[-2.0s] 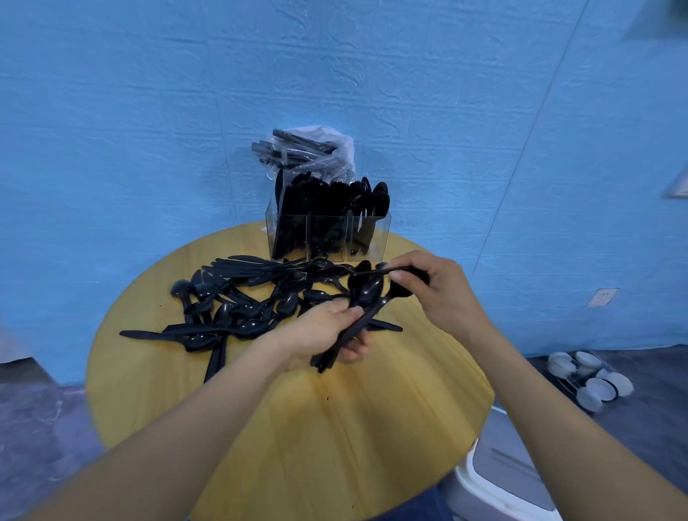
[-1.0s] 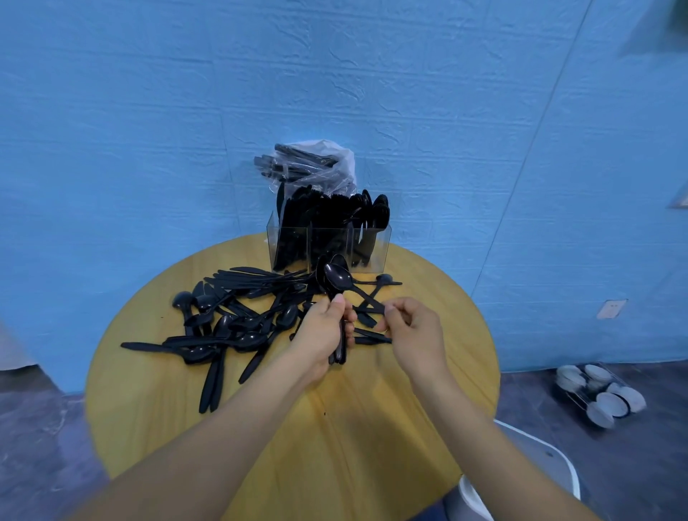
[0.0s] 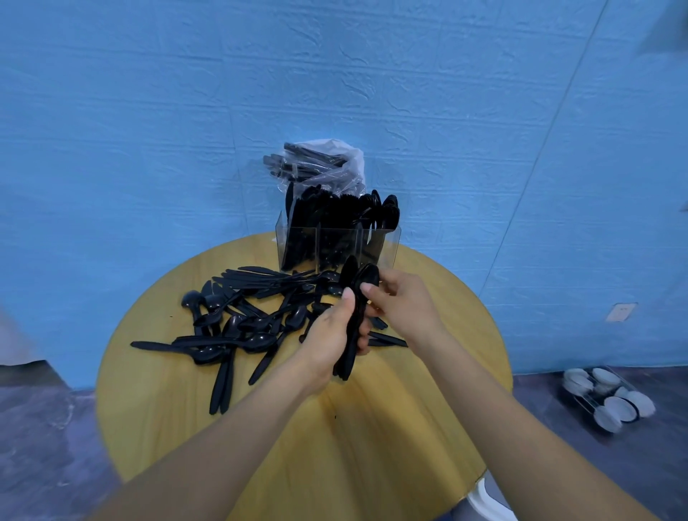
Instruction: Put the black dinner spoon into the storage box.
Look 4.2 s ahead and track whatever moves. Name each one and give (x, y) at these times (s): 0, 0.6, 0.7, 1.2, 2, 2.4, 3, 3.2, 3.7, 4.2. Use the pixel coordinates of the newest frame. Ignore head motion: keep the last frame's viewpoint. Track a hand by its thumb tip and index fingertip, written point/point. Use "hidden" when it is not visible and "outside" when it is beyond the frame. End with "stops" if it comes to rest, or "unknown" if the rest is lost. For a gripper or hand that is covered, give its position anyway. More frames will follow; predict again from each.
bunch of black plastic spoons: (356, 317) (349, 324) (347, 325) (340, 326) (305, 326) (321, 323) (331, 319) (342, 323) (347, 321) (361, 332)
pair of black plastic spoons: (374, 337) (374, 337) (374, 337) (374, 337) (356, 337) (357, 341) (368, 328) (356, 336) hidden hidden
left hand: (353, 289)/(377, 317) (348, 296)/(366, 333) (347, 294)/(369, 330) (340, 320)/(341, 345) (305, 317)/(312, 344) (323, 309)/(335, 327) (333, 300)/(337, 317) (340, 302)/(348, 319) (349, 301)/(358, 315) (368, 310)/(377, 310)
right hand: (364, 284)/(361, 291) (366, 287)/(358, 280) (370, 284)/(368, 287) (358, 292)/(347, 274) (371, 347)/(377, 346) (347, 341)/(349, 347) (360, 323)/(347, 338) (348, 327)/(355, 315) (343, 327)/(355, 322) (362, 295)/(365, 291)

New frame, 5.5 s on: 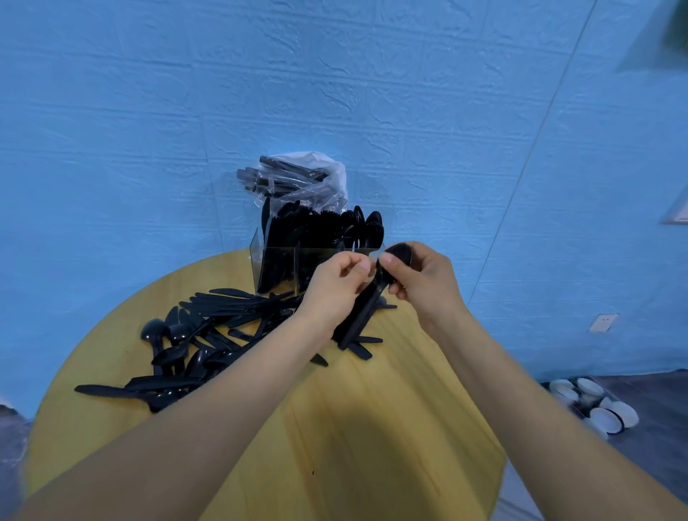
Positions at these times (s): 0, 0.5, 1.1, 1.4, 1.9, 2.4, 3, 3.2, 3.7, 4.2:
bunch of black plastic spoons: (373, 292) (394, 221) (366, 241) (366, 246) (366, 246) (366, 246) hidden hidden hidden hidden
bunch of black plastic spoons: hidden hidden hidden hidden (337, 333) (334, 338) (333, 338) (317, 345) (316, 356) (311, 354)
left hand: (366, 260)/(377, 264) (348, 260)/(360, 233) (340, 264)/(357, 236) (339, 279)/(348, 252) (318, 342)/(321, 322) (317, 344)/(324, 328) (330, 330)/(334, 336) (308, 331)/(323, 324) (308, 342)/(316, 332) (307, 339)/(314, 335)
right hand: (380, 255)/(384, 259) (411, 189)/(413, 192) (364, 223)/(364, 222) (380, 255)/(386, 250) (365, 331)/(370, 334) (354, 345)/(360, 337) (348, 360)/(355, 370) (333, 370)/(337, 381) (351, 359)/(340, 340) (345, 370)/(331, 350)

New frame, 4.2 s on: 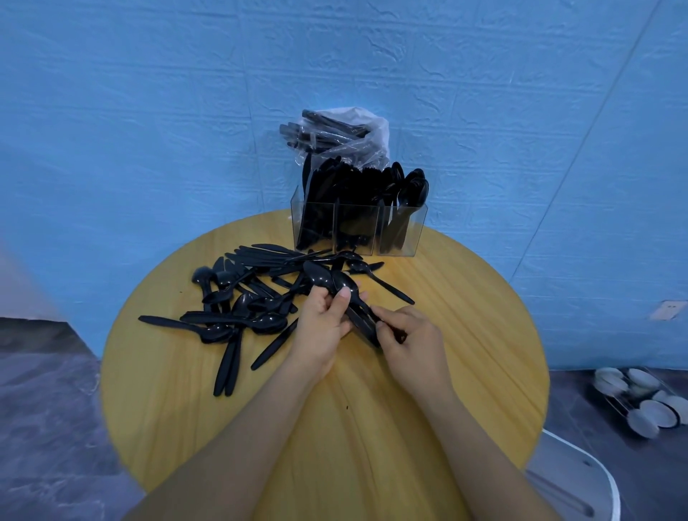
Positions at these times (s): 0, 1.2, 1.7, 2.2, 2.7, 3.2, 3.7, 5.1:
bunch of black plastic spoons: (348, 304) (343, 302) (352, 295) (325, 300) (329, 299) (346, 307) (282, 297) (278, 318)
black plastic spoon: (382, 283) (382, 283) (382, 283) (378, 279) (395, 287) (353, 297) hidden hidden
black plastic spoon: hidden (281, 339) (281, 339) (281, 339) (281, 339) (281, 339) (323, 293) (291, 327)
left hand: (345, 289)/(352, 286) (346, 285)/(358, 273) (357, 287)/(377, 288) (322, 275)/(335, 282) (327, 274)/(344, 281) (346, 280)/(363, 288) (280, 271)/(299, 281) (281, 288)/(303, 296)
right hand: (381, 321)/(368, 301) (383, 292)/(375, 302) (366, 300)/(356, 279) (373, 278)/(379, 255) (391, 280)/(378, 266) (358, 280)/(353, 270) (341, 296)/(345, 286) (293, 321)/(280, 295)

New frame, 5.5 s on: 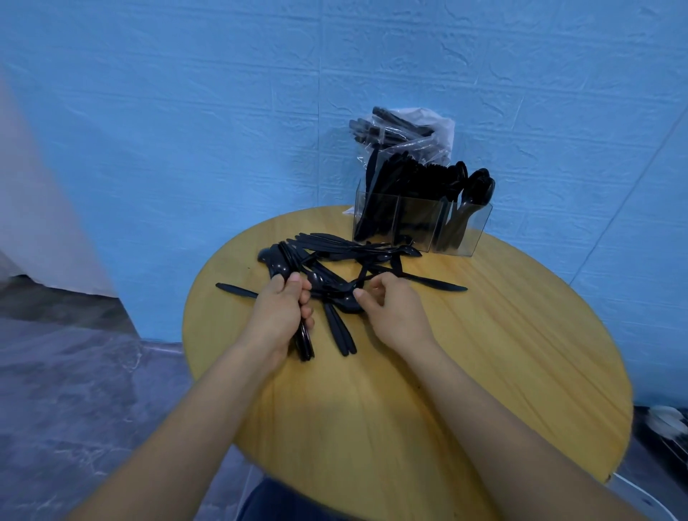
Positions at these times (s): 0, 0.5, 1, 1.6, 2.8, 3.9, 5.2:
bunch of black plastic spoons: (294, 301) (314, 286) (407, 255) (461, 233) (469, 189) (473, 205) (473, 205)
black plastic spoon: (333, 299) (377, 284) (431, 256) hidden hidden hidden hidden
black plastic knife: (421, 280) (421, 280) (421, 280) (421, 280) (421, 280) (435, 281) (489, 288)
black plastic knife: hidden hidden hidden hidden (395, 294) (396, 291) (442, 316)
left hand: (296, 270)/(310, 285) (318, 260)/(332, 277) (419, 234)/(416, 246) (459, 237)/(456, 237) (444, 221)/(459, 192) (396, 277)/(398, 271) (440, 317)/(427, 330)
right hand: (353, 288)/(365, 282) (398, 274)/(390, 276) (458, 235)/(463, 251) (468, 203)/(460, 229) (488, 159)/(488, 158) (452, 284)/(451, 285) (529, 283)/(529, 286)

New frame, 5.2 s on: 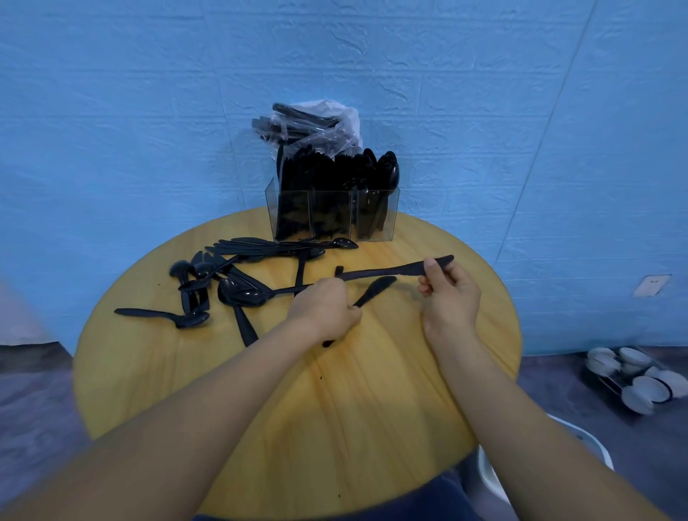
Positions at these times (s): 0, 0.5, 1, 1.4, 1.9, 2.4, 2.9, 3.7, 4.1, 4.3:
black plastic knife: (396, 270) (368, 294) (369, 289) (354, 305) (345, 285) (337, 284) (332, 292) (278, 281) (269, 279) (270, 283)
black plastic knife: (360, 303) (349, 266) (340, 264) (343, 277) (337, 283) (333, 284) (333, 289) (282, 281) (274, 279) (275, 282)
black plastic knife: (337, 301) (337, 301) (337, 301) hidden hidden hidden hidden (341, 309) (345, 308) (329, 289)
left hand: (354, 305)/(343, 319) (340, 271)/(348, 272) (325, 272)/(336, 270) (331, 286)/(343, 285) (325, 290)/(339, 295) (323, 287)/(344, 298) (320, 289)/(339, 306) (271, 292)/(296, 298) (265, 293)/(290, 298) (267, 294)/(290, 300)
right hand: (428, 259)/(427, 262) (410, 259)/(401, 263) (396, 248)/(390, 259) (374, 253)/(367, 250) (366, 238)/(363, 241) (358, 245)/(350, 241) (358, 251)/(344, 250) (341, 304)/(327, 295) (340, 308)/(343, 312) (310, 281)/(313, 287)

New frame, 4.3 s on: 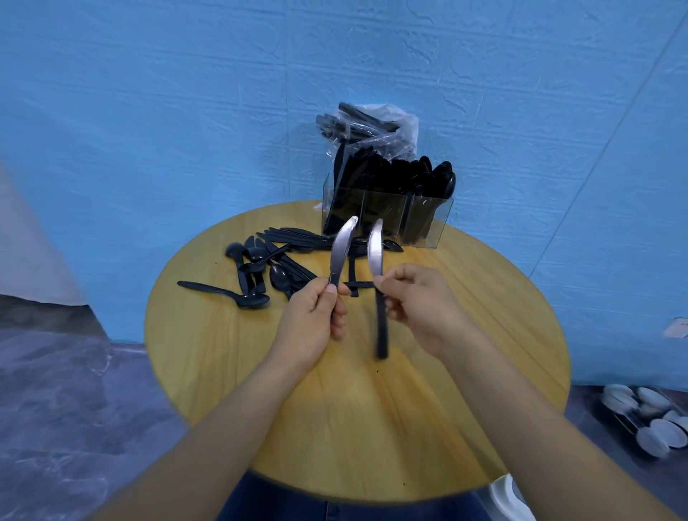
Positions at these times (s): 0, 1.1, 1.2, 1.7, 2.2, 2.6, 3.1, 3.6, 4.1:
black plastic knife: (334, 274) (256, 244) (254, 246) (258, 248) (258, 250) (259, 251) (261, 249) (276, 254) (288, 261)
black plastic knife: (334, 274) (256, 244) (254, 246) (258, 248) (258, 250) (259, 251) (261, 249) (276, 254) (288, 261)
black plastic knife: (380, 288) (259, 240) (258, 242) (262, 244) (262, 245) (263, 247) (266, 248) (282, 252) (293, 260)
black plastic spoon: (300, 290) (300, 290) (300, 290) (343, 274) (367, 284) hidden hidden hidden hidden
black plastic spoon: (335, 286) (371, 284) (388, 284) (398, 290) stops
bunch of black plastic cutlery: (287, 263) (287, 263) (287, 263) (287, 263) (287, 259) (305, 265) (334, 263) (351, 314) (359, 312)
left hand: (330, 285)/(351, 293) (250, 251)/(269, 254) (249, 252)/(269, 255) (252, 253)/(272, 258) (252, 255)/(271, 261) (254, 255)/(273, 261) (256, 255)/(274, 262) (270, 258)/(288, 264) (283, 266)/(299, 271)
right hand: (373, 277)/(376, 284) (320, 276)/(323, 270) (337, 270)/(340, 267) (334, 273)/(329, 259) (288, 269)/(306, 261) (329, 277)/(325, 278) (358, 282)/(351, 286) (376, 301)/(394, 325) (377, 285)/(378, 311)

